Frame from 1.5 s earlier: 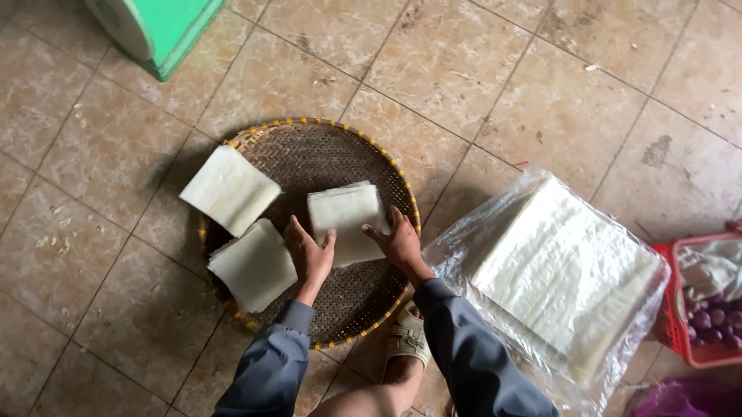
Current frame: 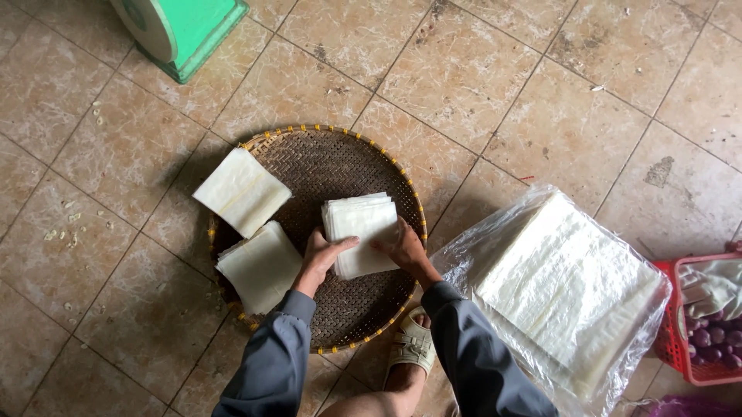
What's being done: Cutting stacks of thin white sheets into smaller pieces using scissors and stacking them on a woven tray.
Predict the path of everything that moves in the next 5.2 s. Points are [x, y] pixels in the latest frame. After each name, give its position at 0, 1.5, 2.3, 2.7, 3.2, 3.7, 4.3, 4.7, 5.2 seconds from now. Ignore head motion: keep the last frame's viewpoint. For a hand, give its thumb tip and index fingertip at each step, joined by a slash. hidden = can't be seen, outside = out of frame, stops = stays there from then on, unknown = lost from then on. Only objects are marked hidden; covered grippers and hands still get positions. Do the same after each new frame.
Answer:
small stack of cut white sheets: [362, 235] outside outside outside outside outside outside outside outside
left hand: [367, 241]/[340, 233] outside [438, 368]/[455, 382] outside outside outside outside outside outside
right hand: [364, 243]/[390, 216] outside outside outside outside outside outside outside outside

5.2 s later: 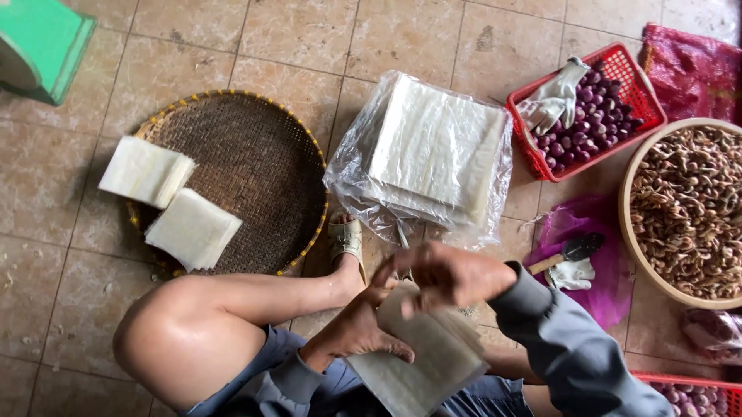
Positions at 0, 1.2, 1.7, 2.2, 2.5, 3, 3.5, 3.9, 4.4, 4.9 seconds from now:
small stack of cut white sheets: [420, 351] [373, 301] [218, 134] [198, 133] [201, 131] [207, 128] stops
batch of large white sheets: [438, 147] [438, 147] [438, 147] [438, 147] [438, 147] [438, 147] [438, 147] [438, 131] [421, 172] [407, 275]
metal scissors: [403, 237] [403, 237] [403, 237] [403, 237] [405, 259] [401, 252] [411, 265] stops
clear plastic bag of white sheets: [423, 164] [423, 164] [423, 164] [423, 164] [423, 164] [422, 147] [442, 116] [443, 118] [449, 129] [449, 129]
left hand: [409, 361]/[404, 270] [349, 307]/[353, 296] [201, 126]/[190, 128] [186, 121]/[187, 128] [190, 119]/[169, 134] [354, 171]/[360, 188] [384, 139]/[375, 120] [389, 146]/[382, 142] [370, 191]/[360, 194] [360, 238]/[365, 228]
right hand: [418, 306]/[379, 290] [463, 317]/[458, 294] [458, 283]/[454, 265] unknown

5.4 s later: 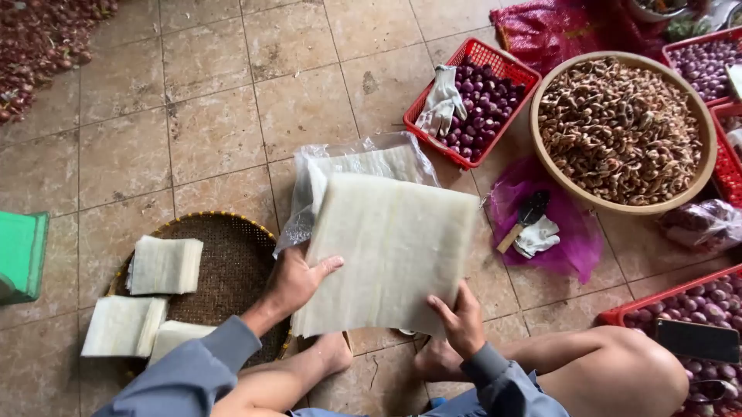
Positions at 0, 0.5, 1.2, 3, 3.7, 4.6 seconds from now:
batch of large white sheets: [388, 255] [393, 247] [380, 226] [338, 192] [341, 192] [333, 189]
metal scissors: [400, 303] [400, 303] [400, 303] [431, 348] [393, 178] [388, 182]
left hand: [336, 263]/[335, 259] [341, 276]/[351, 252] [323, 264]/[324, 251] [306, 230]/[289, 216] [315, 229]/[293, 221] [320, 226]/[299, 208]
right hand: [433, 303]/[440, 282] [409, 244]/[408, 236] [531, 192]/[515, 179] [435, 339]/[429, 347] [390, 196]/[400, 195] [385, 199]/[398, 196]

